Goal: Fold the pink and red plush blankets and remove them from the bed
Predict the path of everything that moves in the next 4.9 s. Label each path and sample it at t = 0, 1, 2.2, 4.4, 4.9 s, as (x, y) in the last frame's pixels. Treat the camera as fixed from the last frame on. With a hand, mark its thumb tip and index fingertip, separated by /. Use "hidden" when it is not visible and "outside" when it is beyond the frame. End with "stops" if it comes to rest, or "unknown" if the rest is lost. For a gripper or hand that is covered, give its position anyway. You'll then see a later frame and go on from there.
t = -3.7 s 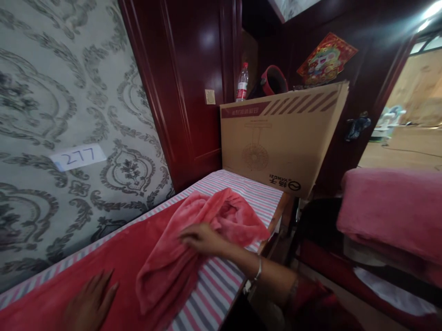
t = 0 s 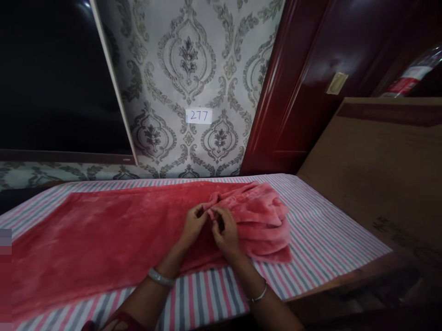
red plush blanket: (162, 230) (174, 227) (175, 223) (197, 209) (198, 207)
left hand: (214, 211)/(212, 213) (225, 227)/(224, 223) (218, 226)/(219, 223) (220, 228)/(226, 223) (254, 242)/(257, 237)
right hand: (215, 222)/(209, 213) (268, 190)/(259, 183) (290, 166)/(287, 170) (376, 202)/(380, 201) (377, 213)/(378, 213)

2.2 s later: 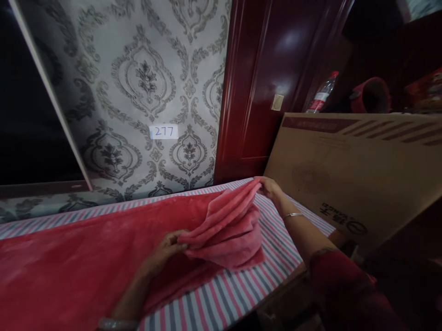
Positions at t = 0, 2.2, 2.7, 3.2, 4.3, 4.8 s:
red plush blanket: (142, 253) (172, 230) (172, 228) (187, 230) (199, 225) (217, 221)
left hand: (189, 246)/(191, 242) (196, 247)/(202, 239) (230, 254)/(233, 247) (227, 251)/(232, 248) (253, 246)/(254, 247) (259, 204)/(256, 202)
right hand: (253, 174)/(252, 177) (319, 194)/(322, 193) (321, 203)/(322, 203) (321, 212)/(321, 211) (310, 207)/(313, 211) (310, 209)/(313, 212)

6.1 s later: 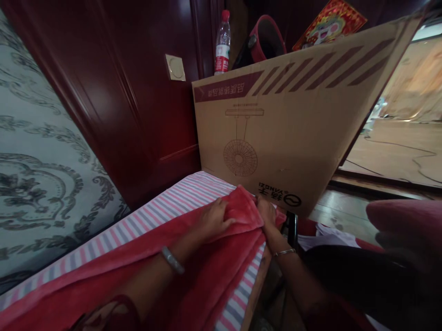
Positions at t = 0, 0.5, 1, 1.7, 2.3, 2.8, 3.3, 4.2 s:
red plush blanket: (180, 280) (185, 271) (190, 254) (197, 255) (198, 255) (201, 250) stops
left hand: (232, 220)/(229, 206) (221, 187)/(221, 185) (204, 182)/(200, 180) (207, 185)/(202, 183) (210, 180)/(206, 179) (206, 173)/(205, 175) (208, 176)/(204, 176) unknown
right hand: (254, 202)/(254, 202) (254, 199)/(255, 199) (253, 201)/(254, 200) (253, 201)/(255, 199) (267, 204)/(269, 202) (270, 199)/(270, 200) (276, 198)/(277, 202) (271, 202)/(270, 203)

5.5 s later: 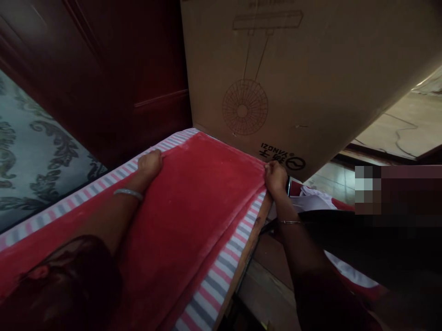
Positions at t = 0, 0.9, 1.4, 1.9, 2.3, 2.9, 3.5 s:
red plush blanket: (155, 239) (115, 282) (85, 307) outside outside hidden outside
left hand: (162, 153)/(160, 155) (125, 177)/(121, 186) (105, 188)/(96, 193) (18, 251)/(13, 246) outside outside outside
right hand: (266, 166)/(265, 166) (266, 167)/(266, 167) (267, 168)/(267, 168) (264, 175)/(267, 166) (185, 311)/(171, 282) (205, 265)/(191, 260) (209, 250)/(204, 246)

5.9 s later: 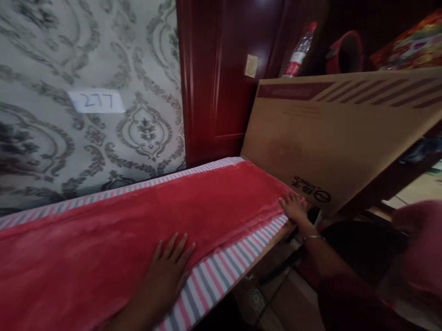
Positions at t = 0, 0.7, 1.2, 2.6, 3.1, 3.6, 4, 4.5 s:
red plush blanket: (124, 234) (124, 234) (124, 234) (124, 234) (120, 263) (103, 272) (142, 252) (182, 228)
left hand: (188, 267)/(195, 246) (135, 273)/(137, 244) (108, 297)/(113, 265) outside unknown
right hand: (280, 199)/(282, 192) (217, 223)/(214, 207) (219, 224)/(216, 212) unknown

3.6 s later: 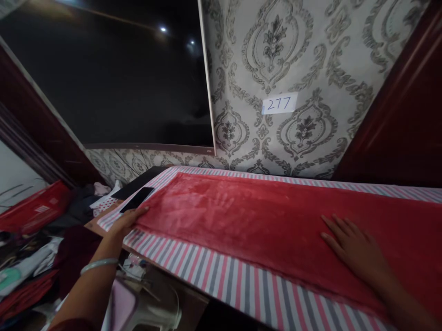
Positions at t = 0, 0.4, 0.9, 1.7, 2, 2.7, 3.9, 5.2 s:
red plush blanket: (273, 221) (310, 228) (331, 233) (339, 234) (339, 234) (347, 238) (343, 234) (343, 234)
left hand: (154, 209)/(148, 212) (215, 174)/(211, 175) (290, 248)/(298, 244) (278, 256)/(290, 246) (282, 250)/(287, 245) (283, 252)/(299, 252) (245, 226)/(244, 209) (243, 187)/(241, 181)
right hand: (323, 234)/(323, 218) (320, 230)/(319, 216) (320, 227)/(318, 213) (266, 174)/(268, 171) unknown

